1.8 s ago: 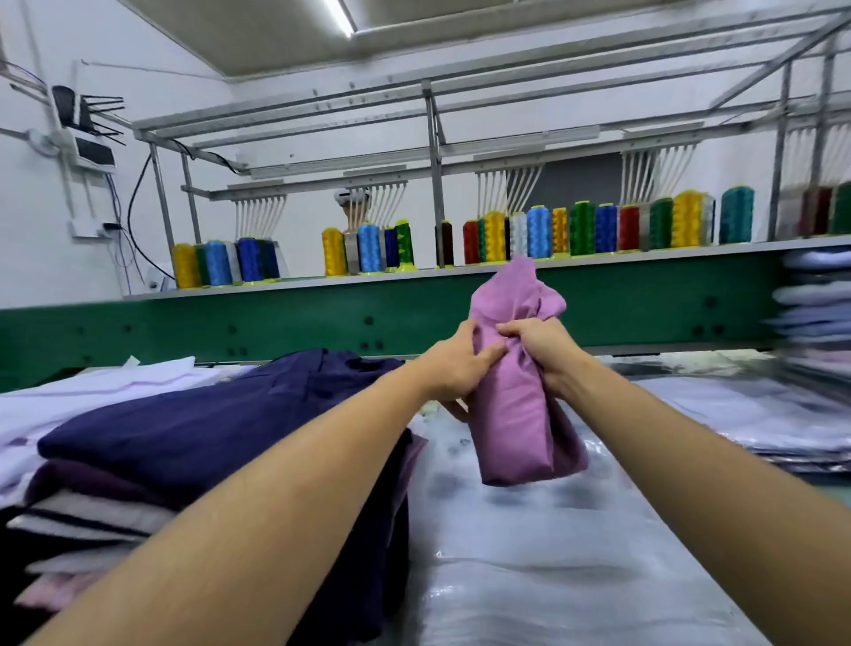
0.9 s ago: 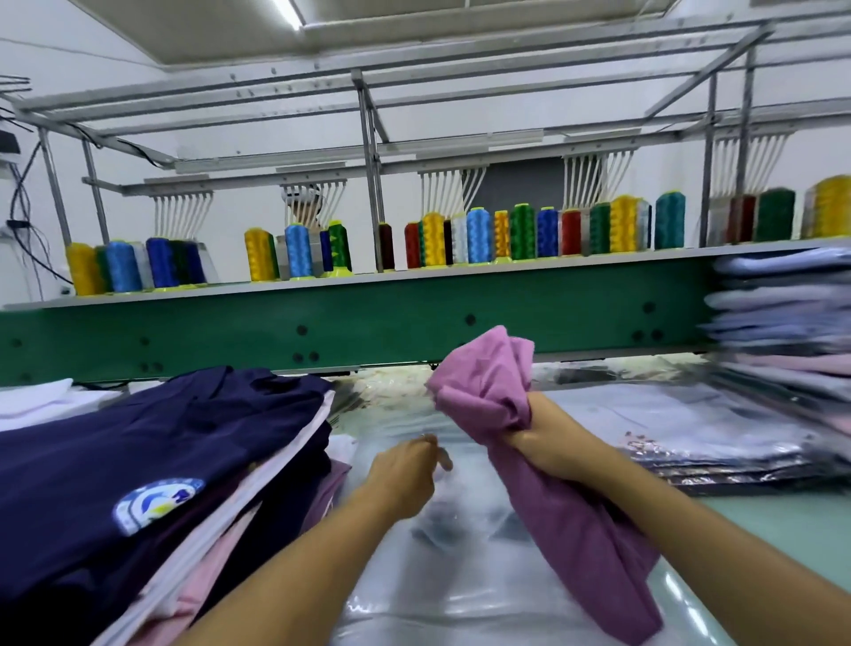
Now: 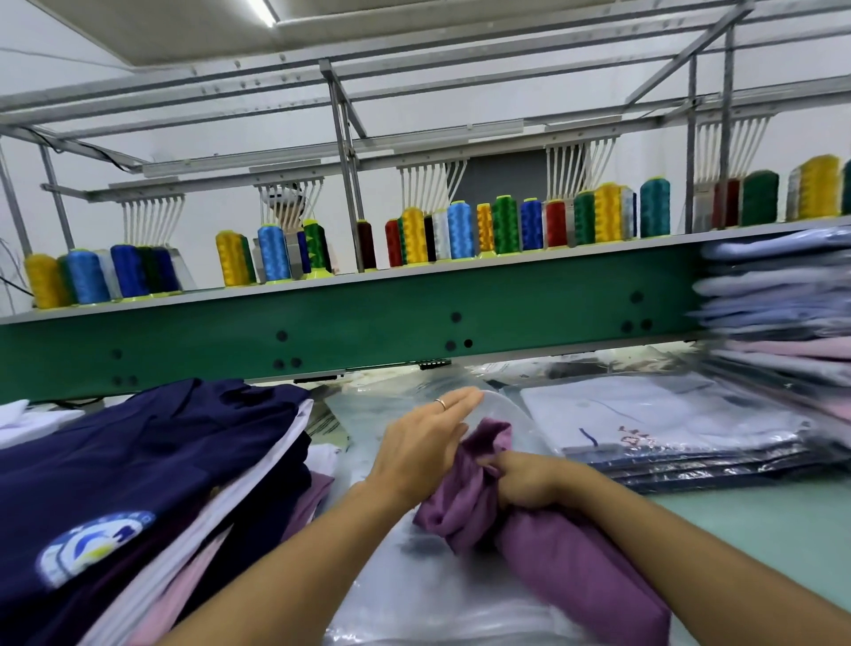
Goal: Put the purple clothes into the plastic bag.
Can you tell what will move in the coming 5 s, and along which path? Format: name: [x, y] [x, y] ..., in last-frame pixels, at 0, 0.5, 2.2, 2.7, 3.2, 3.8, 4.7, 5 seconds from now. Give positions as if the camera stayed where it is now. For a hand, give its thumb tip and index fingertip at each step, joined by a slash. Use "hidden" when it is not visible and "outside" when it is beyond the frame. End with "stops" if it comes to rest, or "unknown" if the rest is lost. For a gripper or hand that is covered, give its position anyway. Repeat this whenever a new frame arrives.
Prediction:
light purple garment: [525, 533] [508, 531] [454, 493] [429, 455] [425, 471] [430, 474] [439, 496] [440, 500]
clear plastic zip bag: [445, 446] [426, 446] [413, 460] [414, 454] [422, 469] [428, 474] [433, 498] [437, 503]
left hand: [464, 423]/[482, 386] [426, 433]/[464, 379] [451, 440]/[453, 426] [449, 477]/[462, 462] [436, 555]/[417, 524] [388, 514]/[397, 511] [415, 558]/[403, 527] [423, 586]/[401, 565]
right hand: [504, 500]/[481, 491] [466, 497]/[453, 458] [464, 448]/[461, 459] [440, 471]/[442, 444] [508, 539]/[500, 531] [520, 522]/[522, 505] [521, 541]/[536, 541] [545, 542]/[557, 550]

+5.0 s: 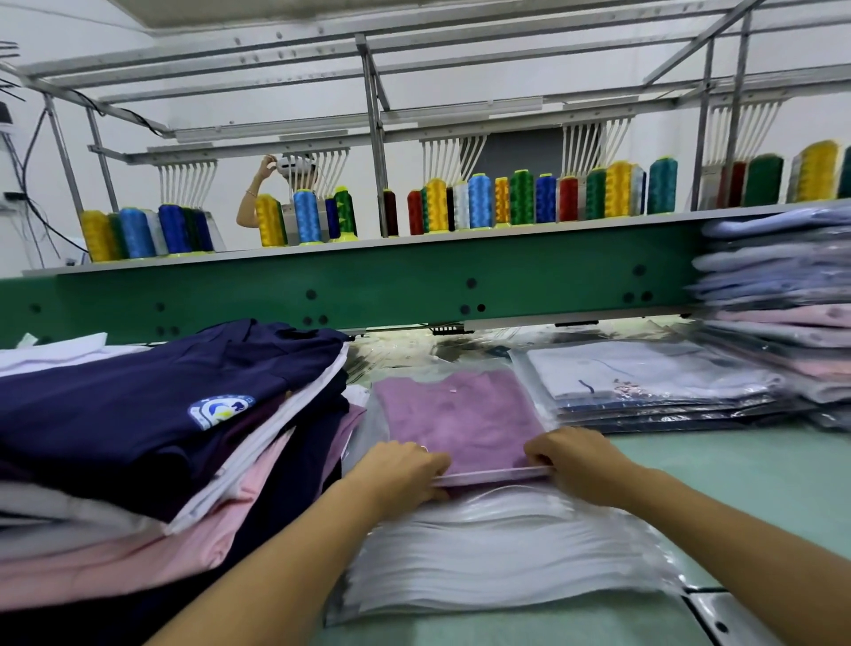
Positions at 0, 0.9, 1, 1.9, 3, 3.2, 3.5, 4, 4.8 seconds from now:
light purple garment: [460, 424] [472, 441] [477, 447] [470, 462] [456, 441] [455, 440] [451, 436] [478, 423] [435, 420]
clear plastic zip bag: [459, 421] [472, 441] [477, 447] [468, 454] [456, 441] [456, 443] [451, 441] [475, 429] [436, 423]
left hand: [445, 486]/[428, 470] [427, 427]/[423, 409] [441, 417]/[432, 396] [428, 393]/[392, 386] [408, 455]/[374, 425] [398, 441]/[390, 436] [413, 441]/[400, 455] [415, 419]/[396, 449] [366, 415]/[356, 432]
right hand: [545, 461]/[555, 465] [508, 407]/[509, 413] [492, 398]/[489, 389] [481, 389]/[494, 381] [494, 468]/[508, 432] [498, 467]/[512, 450] [470, 456]/[456, 435] [411, 459]/[420, 450] [455, 447]/[467, 446]

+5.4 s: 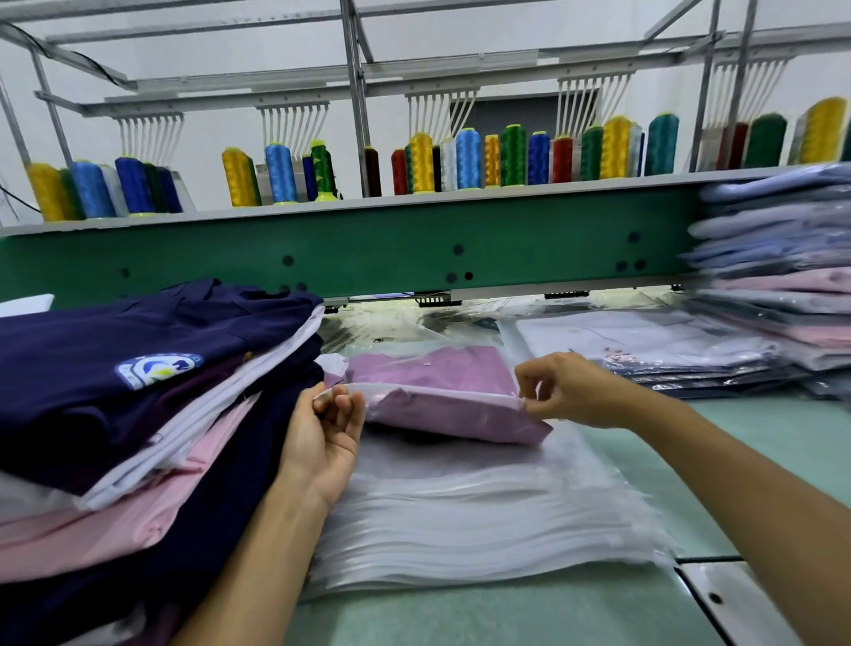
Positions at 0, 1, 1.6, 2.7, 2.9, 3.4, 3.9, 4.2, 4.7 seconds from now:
light purple garment: [441, 392] [444, 383] [445, 372] [513, 280] [560, 315] [606, 340] [622, 342] [616, 338] [614, 331]
clear plastic zip bag: [439, 392] [436, 383] [428, 358] [513, 279] [558, 315] [604, 340] [616, 341] [613, 337] [614, 332]
left hand: [329, 382]/[320, 406] [414, 348]/[399, 393] [406, 341]/[397, 319] [447, 244]/[449, 202] [480, 281]/[464, 249] [527, 327]/[515, 327] [620, 324]/[585, 314] [615, 338]/[578, 319] [568, 313]/[554, 298]
right hand: [526, 408]/[540, 404] [528, 385]/[547, 381] [517, 342]/[508, 339] [595, 309]/[589, 293] [642, 314]/[636, 308] [671, 317]/[676, 307] [634, 323]/[639, 312] [637, 327]/[644, 313] [647, 304]/[642, 301]

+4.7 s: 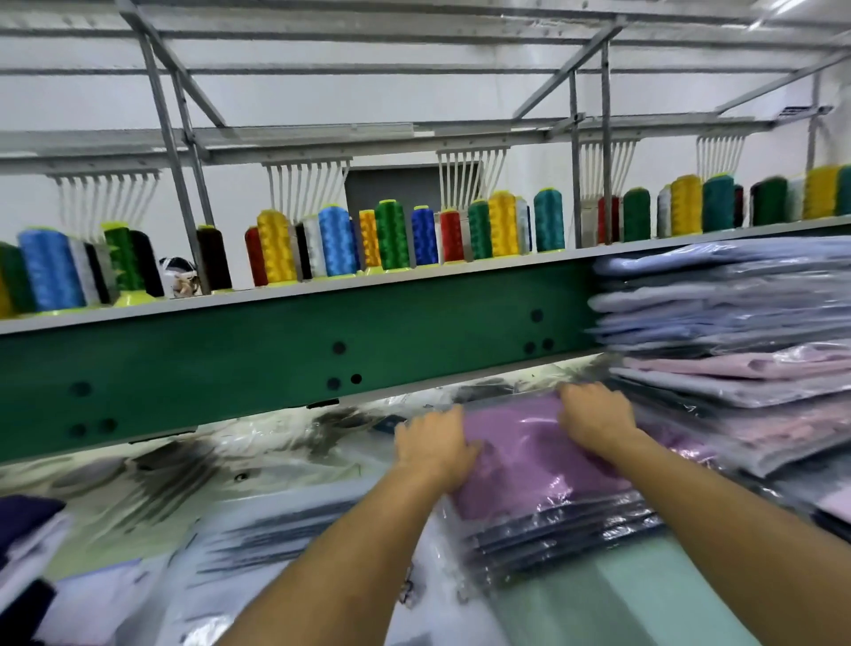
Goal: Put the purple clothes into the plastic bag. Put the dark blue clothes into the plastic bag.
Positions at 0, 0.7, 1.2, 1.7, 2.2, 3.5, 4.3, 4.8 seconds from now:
light purple garment: [539, 453] [559, 462] stops
clear plastic zip bag: [539, 453] [556, 464] stops
clear plastic zip bag: [312, 566] [312, 566] outside outside [316, 644] outside [303, 607] [314, 599]
left hand: [479, 436]/[460, 412] [317, 589]/[325, 565] outside outside outside outside outside outside
right hand: [568, 405]/[561, 398] [377, 561]/[354, 589] outside outside/[407, 621] [410, 623]/[395, 615] [412, 603]/[395, 576] [473, 519]/[466, 496] [498, 556]/[476, 545]

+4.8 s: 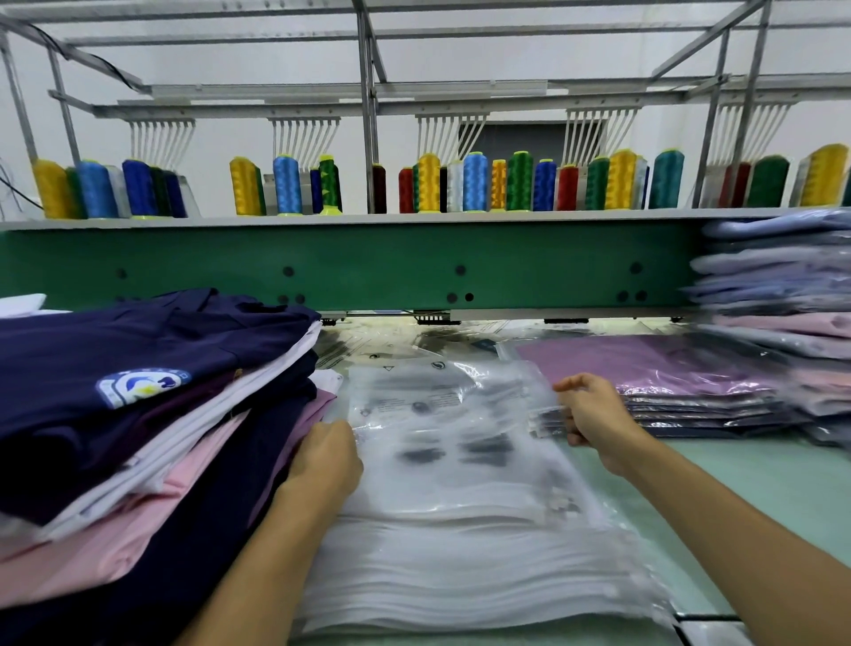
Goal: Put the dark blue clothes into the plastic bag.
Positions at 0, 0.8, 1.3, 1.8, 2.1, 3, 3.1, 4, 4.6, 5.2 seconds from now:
clear plastic zip bag: [445, 406] [437, 424] [452, 419] [442, 415] [446, 417] [436, 424] [434, 429] [435, 421] stops
dark blue shirt with logo: [133, 370] [133, 370] [133, 370] [133, 370] [133, 370] [133, 370] [133, 370] [138, 386] [136, 386] [102, 344]
left hand: [341, 452]/[342, 441] [394, 394]/[377, 402] [344, 433]/[395, 380] [348, 455]/[376, 452] [347, 442]/[382, 395] [420, 461]/[412, 459] [430, 457]/[415, 452] [187, 353]/[136, 342] [181, 350]/[134, 339] [79, 304]/[96, 312]
right hand: [572, 402]/[558, 393] [469, 416]/[480, 419] [553, 380]/[512, 363] [535, 421]/[517, 428] [543, 407]/[514, 401] [486, 456]/[476, 447] [477, 451]/[470, 438] [233, 346]/[223, 342] [187, 310]/[187, 322] [190, 298]/[221, 286]

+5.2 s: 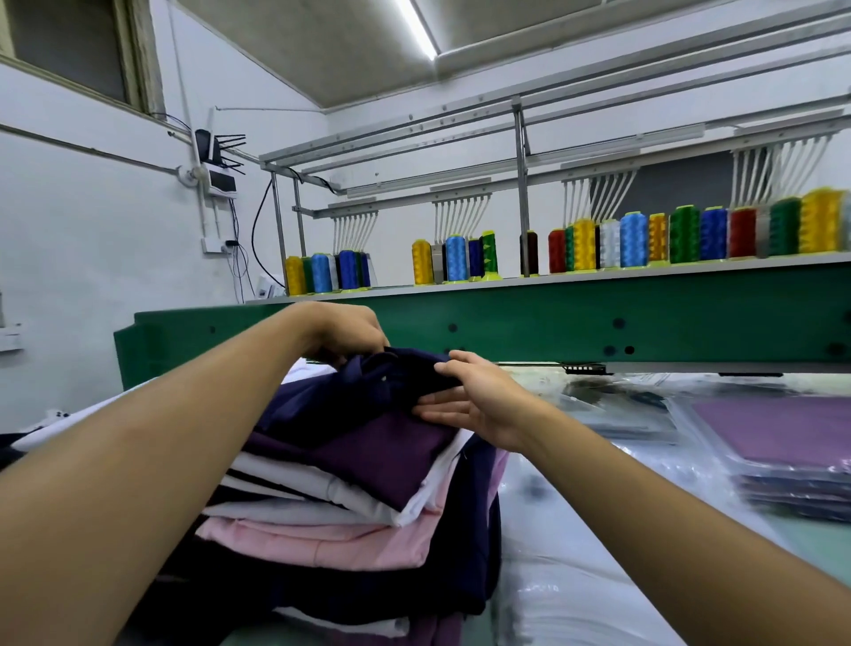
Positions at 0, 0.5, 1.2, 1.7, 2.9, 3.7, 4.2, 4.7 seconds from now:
clear plastic zip bag: [632, 480] [632, 480] [632, 480] [632, 480] [622, 495] [593, 449] [618, 447] [624, 463]
dark blue shirt with logo: [352, 393] [392, 412] [402, 412] [461, 421] [727, 509] [720, 504] [739, 523] [720, 540]
left hand: [371, 372]/[375, 376] [435, 340]/[420, 357] [378, 362]/[373, 357] [488, 351]/[491, 365] [578, 499]/[599, 523] [585, 388]/[591, 389] [609, 397]/[652, 382] [648, 434]/[653, 424]
right hand: [433, 367]/[443, 354] [435, 359]/[432, 353] [446, 358]/[433, 364] [465, 347]/[459, 354] [691, 444]/[675, 440] [708, 464]/[636, 439] [696, 465]/[674, 465] [657, 503]/[661, 476]

